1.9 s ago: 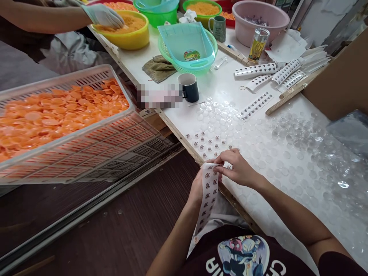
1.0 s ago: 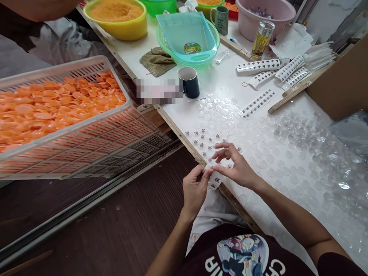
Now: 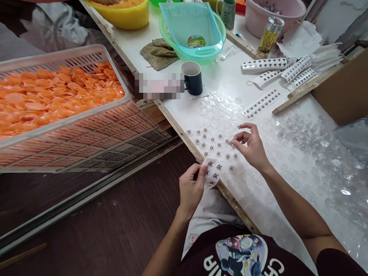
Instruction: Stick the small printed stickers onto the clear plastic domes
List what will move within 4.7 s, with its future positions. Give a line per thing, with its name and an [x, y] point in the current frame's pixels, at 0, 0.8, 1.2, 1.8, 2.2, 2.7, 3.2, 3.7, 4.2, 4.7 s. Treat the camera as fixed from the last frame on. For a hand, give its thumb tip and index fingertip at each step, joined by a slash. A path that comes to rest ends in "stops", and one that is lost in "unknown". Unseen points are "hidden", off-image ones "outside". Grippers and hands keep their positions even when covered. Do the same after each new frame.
white strip of printed stickers: [212, 172] [205, 171] [201, 170] [199, 168] [202, 174] [202, 170] [201, 170] [197, 169] [196, 170] [194, 169]
left hand: [207, 166]/[207, 177] [199, 166]/[201, 177] [194, 166]/[196, 177] [194, 162]/[197, 163] [197, 161]/[198, 167] [197, 160]/[199, 167] [194, 160]/[195, 169] [189, 161]/[191, 171] [189, 161]/[190, 171] [185, 160]/[188, 169]
right hand: [232, 142]/[239, 129] [218, 130]/[218, 132] [213, 131]/[210, 133] [202, 164]/[205, 162] [209, 160]/[209, 161] [209, 155]/[211, 157] [204, 131]/[209, 118] [208, 122]/[201, 113] [197, 123]/[196, 124] [193, 128]/[196, 133]

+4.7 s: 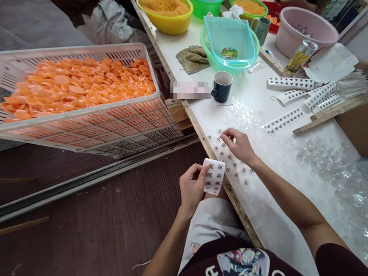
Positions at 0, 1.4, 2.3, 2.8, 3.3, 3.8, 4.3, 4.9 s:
white strip of printed stickers: [214, 176] [218, 179] [217, 180] [218, 178] [221, 184] [225, 179] stops
left hand: [208, 166]/[208, 175] [215, 167]/[214, 175] [214, 168]/[213, 176] [214, 167]/[213, 176] [219, 167]/[219, 172] [221, 168]/[220, 175] stops
right hand: [220, 135]/[221, 140] [237, 130]/[241, 121] [242, 138]/[240, 140] [227, 155]/[229, 153] [229, 166]/[229, 169] [242, 148]/[247, 138] [247, 144]/[244, 134] [251, 149]/[253, 142]

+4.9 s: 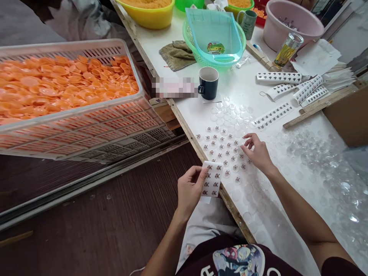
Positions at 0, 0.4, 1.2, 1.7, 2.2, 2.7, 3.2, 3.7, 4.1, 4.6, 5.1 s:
right hand: [241, 146]/[243, 139] [243, 146]/[242, 138] [247, 143]/[247, 142] [243, 147]/[242, 146] [220, 171]/[220, 173] [224, 164]/[224, 159] [218, 170]/[218, 158] [254, 149]/[260, 140] [250, 154]/[247, 145] [237, 179]/[237, 183] [231, 186]/[230, 190]

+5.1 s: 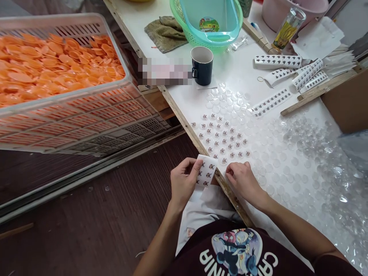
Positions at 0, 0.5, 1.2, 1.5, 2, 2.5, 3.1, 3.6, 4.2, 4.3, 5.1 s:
white strip of printed stickers: [206, 170] [206, 173] [215, 181] [218, 184] [219, 186] [223, 180] [203, 180] [206, 182] [208, 182] [208, 182] [215, 185]
left hand: [201, 161]/[201, 168] [201, 163]/[201, 171] [212, 170]/[212, 179] [217, 176]/[217, 176] [217, 175]/[218, 177] [221, 166]/[218, 173] [197, 171]/[196, 180] [200, 172]/[199, 180] [202, 173]/[201, 181] [202, 173]/[201, 181] [208, 175]/[207, 184]
right hand: [227, 173]/[227, 177] [228, 172]/[227, 173] [221, 179]/[222, 170] [226, 178]/[225, 179] [229, 175]/[226, 174] [228, 164]/[227, 149] [239, 179]/[240, 168] [235, 180]/[232, 168] [236, 177]/[232, 168] [236, 177]/[234, 166] [248, 161]/[249, 157]

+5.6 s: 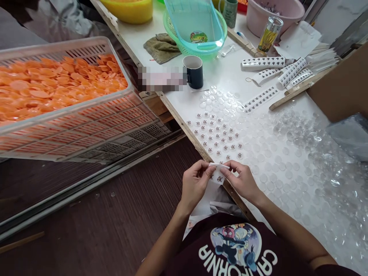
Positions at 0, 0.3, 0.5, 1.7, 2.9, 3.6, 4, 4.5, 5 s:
white strip of printed stickers: [217, 175] [217, 176] [218, 174] [220, 175] [221, 177] [221, 178] [229, 176] [214, 171] [212, 171]
left hand: [214, 167]/[212, 173] [214, 165]/[209, 177] [215, 165]/[209, 177] [219, 167]/[219, 169] [218, 166]/[220, 170] [218, 166]/[218, 172] [223, 171]/[221, 178] [210, 166]/[209, 172] [208, 166]/[207, 171]
right hand: [221, 169]/[221, 172] [226, 169]/[226, 172] [232, 166]/[232, 169] [222, 167]/[228, 155] [224, 168]/[229, 154] [241, 165]/[250, 151] [236, 165]/[246, 154] [241, 164]/[243, 154] [244, 163]/[244, 159]

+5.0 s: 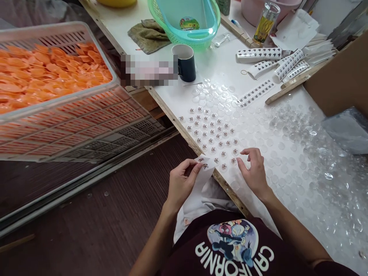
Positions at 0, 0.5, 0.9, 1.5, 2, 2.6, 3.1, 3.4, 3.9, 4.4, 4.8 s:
white strip of printed stickers: [205, 169] [206, 169] [212, 174] [216, 199] [223, 192] [215, 187] [215, 186] [214, 185] stops
left hand: [201, 164]/[200, 170] [202, 165]/[201, 171] [211, 169]/[209, 175] [220, 176]/[212, 184] [226, 178]/[215, 188] [216, 175]/[208, 186] [215, 175]/[207, 185] [213, 175]/[206, 186] stops
right hand: [239, 159]/[239, 155] [233, 169]/[232, 169] [220, 172]/[226, 164] [221, 183]/[225, 182] [241, 176]/[241, 177] [247, 174]/[251, 164] [243, 175]/[240, 165] [240, 189]/[232, 181] [238, 185]/[233, 175] [232, 181]/[225, 171] [236, 183]/[234, 167]

